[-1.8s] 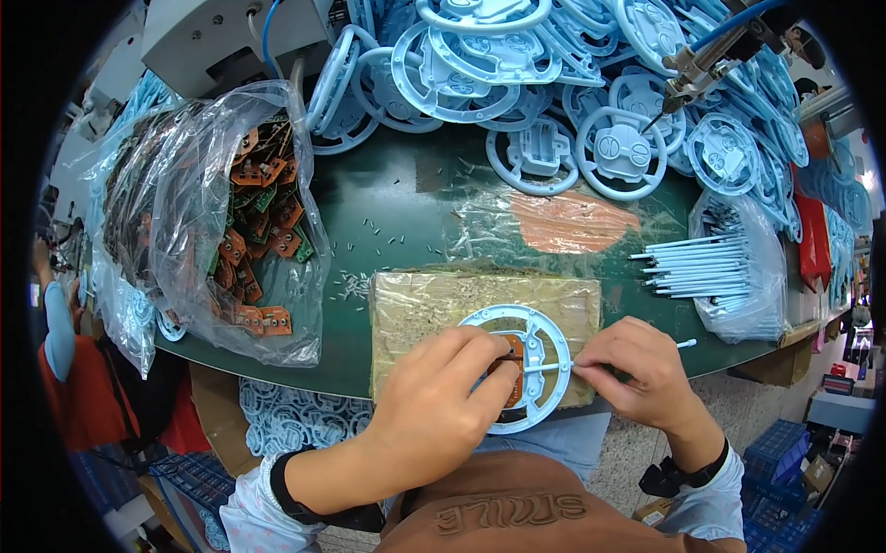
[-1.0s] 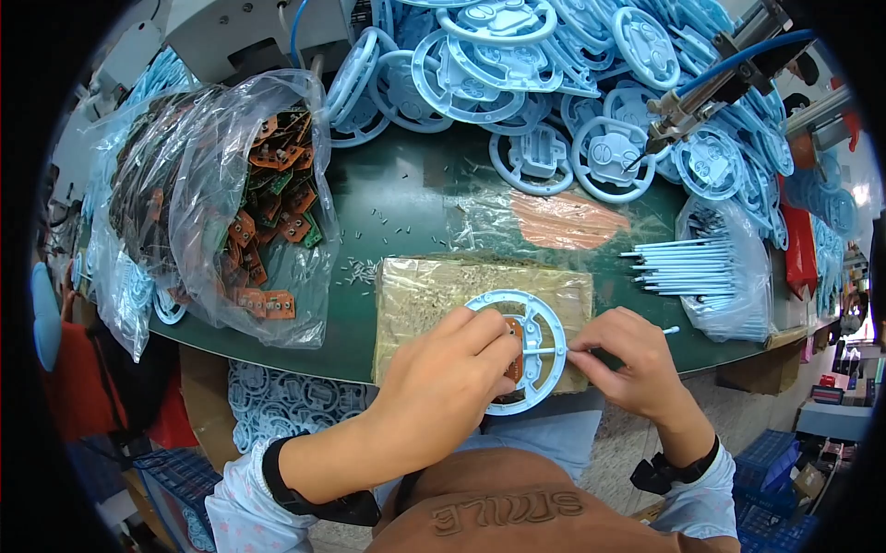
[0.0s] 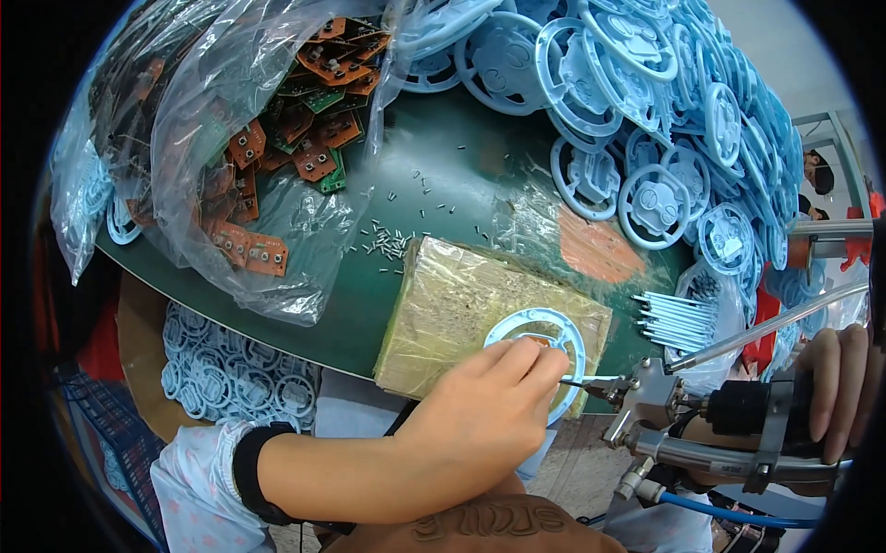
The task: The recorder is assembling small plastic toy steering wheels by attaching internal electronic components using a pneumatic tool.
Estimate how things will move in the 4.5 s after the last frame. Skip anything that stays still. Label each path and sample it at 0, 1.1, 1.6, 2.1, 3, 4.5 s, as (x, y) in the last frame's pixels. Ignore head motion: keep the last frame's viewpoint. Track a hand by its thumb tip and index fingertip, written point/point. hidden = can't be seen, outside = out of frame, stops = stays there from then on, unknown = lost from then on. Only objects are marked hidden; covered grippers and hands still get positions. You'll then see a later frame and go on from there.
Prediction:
blue steering wheel base: (534, 365) (528, 368) (525, 366) (531, 349) (525, 347) (547, 364)
orange circuit board: hidden (531, 370) (526, 368) (531, 347) (527, 347) (548, 363)
thin blue plastic rod: (595, 379) (599, 384) (597, 383) (599, 363) (595, 363) (628, 366)
pneumatic screwdriver: (734, 412) (748, 393) (723, 373) (706, 540) outside (845, 221)
blue steering wheel cover: (626, 86) (626, 86) (626, 86) (626, 86) (626, 86) (553, 196)
left hand: (521, 419)/(544, 382) (491, 440)/(513, 383) (496, 439)/(510, 381) (504, 421)/(518, 359) (505, 419)/(515, 359) (498, 153)/(487, 159)

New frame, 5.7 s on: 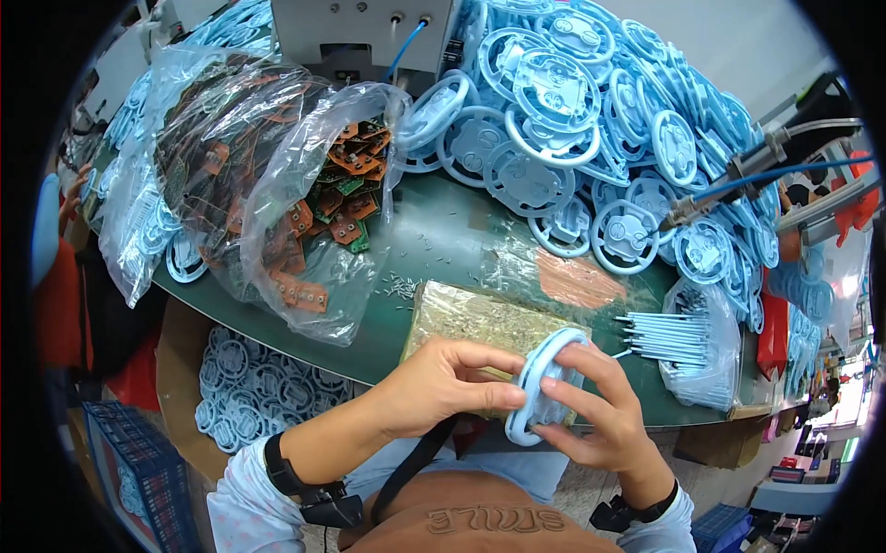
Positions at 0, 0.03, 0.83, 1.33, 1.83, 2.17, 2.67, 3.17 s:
blue steering wheel base: (537, 384) (536, 384) (537, 370) (527, 356) (518, 361) (519, 359) stops
thin blue plastic rod: (617, 355) (616, 355) (651, 365) (439, 480) (495, 397) hidden hidden hidden
pneumatic screwdriver: (761, 159) (761, 159) (761, 159) (761, 159) (768, 175) (685, 376) (624, 381) (638, 450)
blue steering wheel cover: (552, 387) (551, 386) (541, 384) (531, 364) (519, 366) (515, 361) stops
left hand: (513, 391)/(532, 364) (515, 394)/(534, 368) (510, 404)/(511, 330) (511, 413)/(550, 337) (485, 403)/(546, 331) (493, 401)/(543, 326) (497, 398)/(549, 324) (501, 394)/(549, 323)
right hand: (541, 429)/(538, 386) (541, 431)/(538, 388) (553, 393)/(569, 365) (511, 411)/(512, 387) (814, 167)/(782, 120) (850, 346)/(843, 308) (790, 384)/(777, 386) unknown

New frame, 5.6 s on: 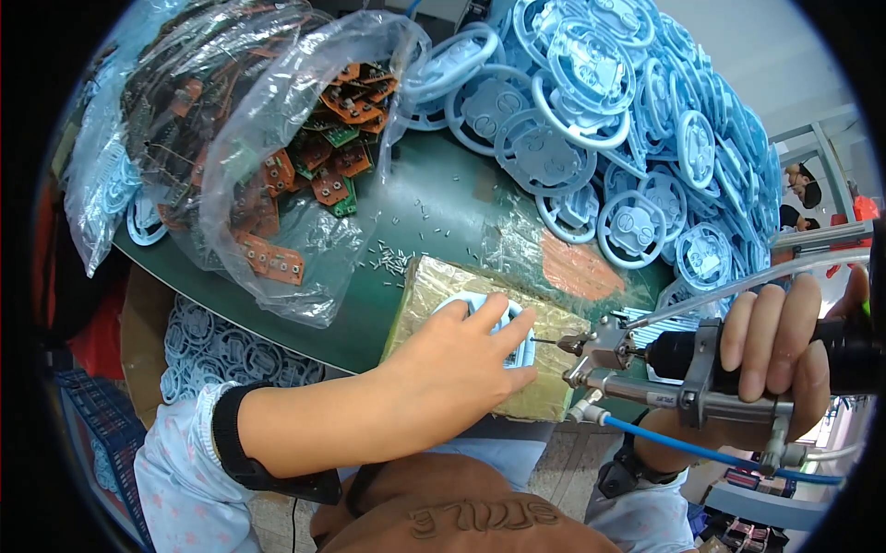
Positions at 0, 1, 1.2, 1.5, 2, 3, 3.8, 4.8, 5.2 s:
blue steering wheel base: (487, 341) (504, 368) (509, 362) (507, 363) (506, 362) (505, 360) (518, 347) hidden hidden
thin blue plastic rod: hidden hidden hidden (458, 444) (452, 442) (468, 443) (497, 442) hidden hidden
pneumatic screwdriver: (685, 357) (646, 302) (733, 313) (752, 319) (704, 326) (653, 382) (807, 390) (760, 361) (782, 321)
blue steering wheel cover: (487, 344) (504, 371) (509, 365) (507, 366) (507, 365) (505, 363) (518, 350) hidden hidden
orange circuit board: (330, 188) (330, 188) (330, 188) (330, 188) (330, 188) (330, 188) (330, 188) (330, 188) (365, 236)
left hand: (464, 403)/(527, 366) (468, 423)/(523, 362) (483, 418)/(524, 355) (505, 345)/(512, 299) (496, 384)/(526, 312) (464, 387)/(516, 258) (459, 446)/(419, 414) (471, 320)/(505, 286) (326, 197)/(337, 183)
right hand: (827, 359)/(809, 349) (843, 301)/(853, 221) unknown

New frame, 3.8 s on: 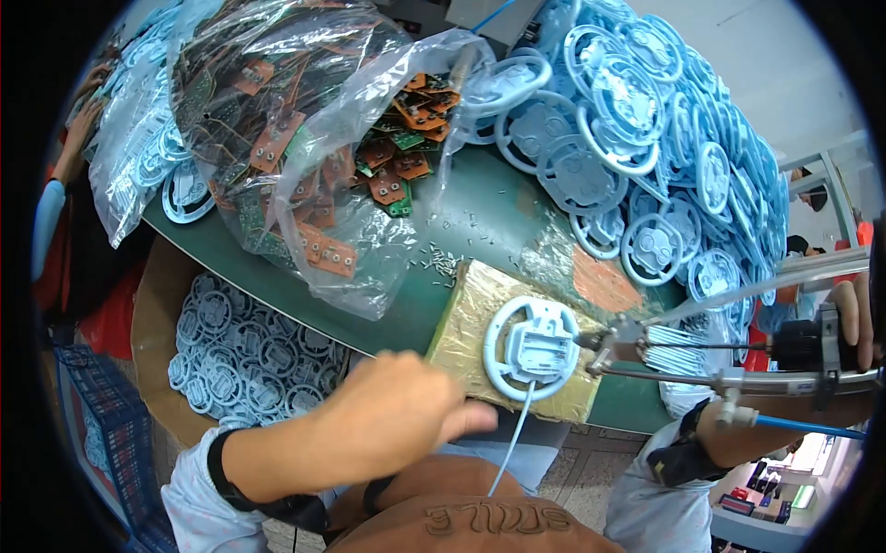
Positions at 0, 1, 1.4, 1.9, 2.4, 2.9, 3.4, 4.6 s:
pneumatic screwdriver: (782, 346) (747, 349) (764, 314) (798, 285) (778, 203) (782, 214) (740, 216) (740, 216)
orange circuit board: (386, 188) (386, 188) (417, 238) (456, 299) (490, 352) (504, 362) (504, 362) (498, 344)
left hand: (479, 440)/(438, 413) (491, 323)/(522, 292) (358, 205)/(369, 193) (471, 310)/(487, 290) (460, 361)/(472, 339) (394, 236)/(412, 221) (337, 218)/(349, 190) (462, 350)/(475, 343)

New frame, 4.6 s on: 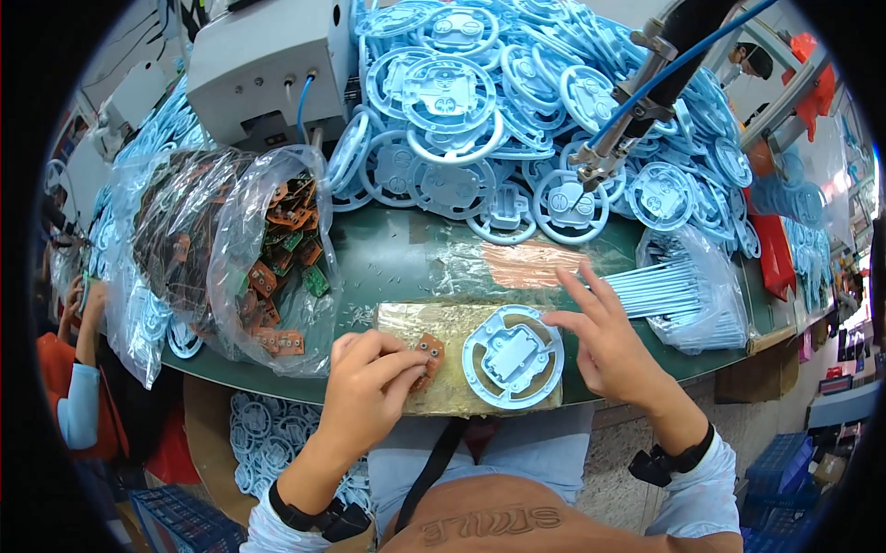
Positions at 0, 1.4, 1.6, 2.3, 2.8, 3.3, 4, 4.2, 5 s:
pneumatic screwdriver: (651, 90) (651, 90) (651, 90) (651, 90) (651, 90) (651, 90) (651, 90) (651, 90) (697, 353)
orange circuit board: (425, 361) (486, 389) (481, 383) (483, 404) (485, 403) (495, 372) (495, 364) (496, 368) hidden
blue steering wheel base: (512, 357) (492, 373) (492, 373) (495, 376) (497, 377) (497, 374) (498, 377) (498, 377) (514, 371)
thin blue plastic rod: hidden hidden (646, 312) (606, 370) (580, 376) (583, 372) (575, 370) (579, 367) hidden
left hand: (419, 373)/(426, 364) (467, 404)/(479, 389) (463, 403)/(471, 385) (472, 420)/(483, 402) (478, 422)/(488, 401) (489, 394)/(500, 374) (496, 409)/(514, 377) (486, 409)/(524, 384) (511, 410)/(523, 378)
right hand: (578, 342)/(545, 319) (641, 317)/(647, 310) (640, 316)/(647, 309) (581, 379)/(574, 372) (557, 383)/(563, 369) (554, 380)/(567, 366) (561, 380)/(568, 358) (709, 132)/(727, 103) (840, 171)/(826, 191)

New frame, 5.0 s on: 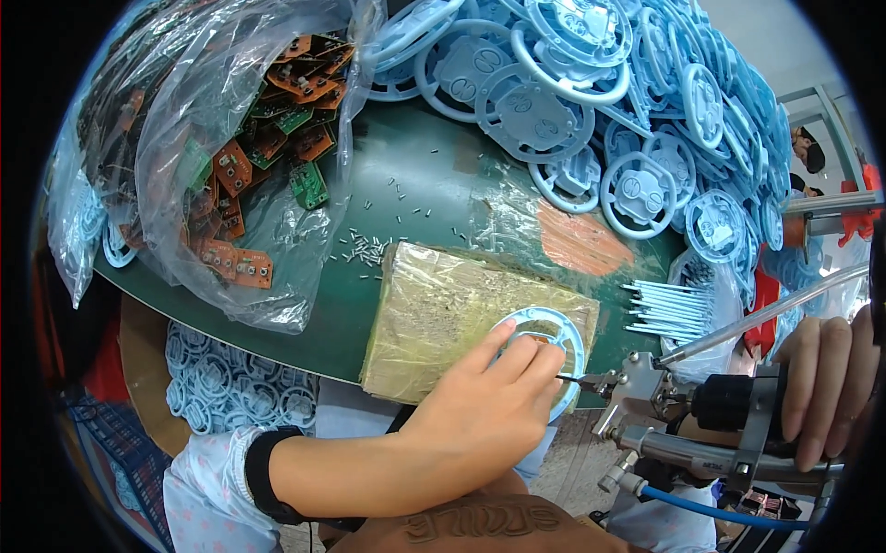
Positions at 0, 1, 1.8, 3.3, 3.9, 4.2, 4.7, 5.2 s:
pneumatic screwdriver: (723, 404) (709, 403) hidden (633, 551) outside outside outside (651, 518)
orange circuit board: hidden (519, 376) (526, 353) (532, 348) (503, 343) (507, 347) stops
blue steering wheel base: (534, 364) (519, 375) (529, 350) (535, 348) (505, 340) (510, 345) stops
thin blue plastic rod: hidden (583, 387) (599, 371) (601, 363) (574, 359) (576, 364) (583, 362) (580, 356)
left hand: (528, 412)/(549, 378) (485, 444)/(504, 387) (494, 425)/(506, 368) (507, 421)/(520, 367) (508, 414)/(513, 401) (514, 418)/(517, 405) (493, 429)/(503, 363) (490, 423)/(499, 362)

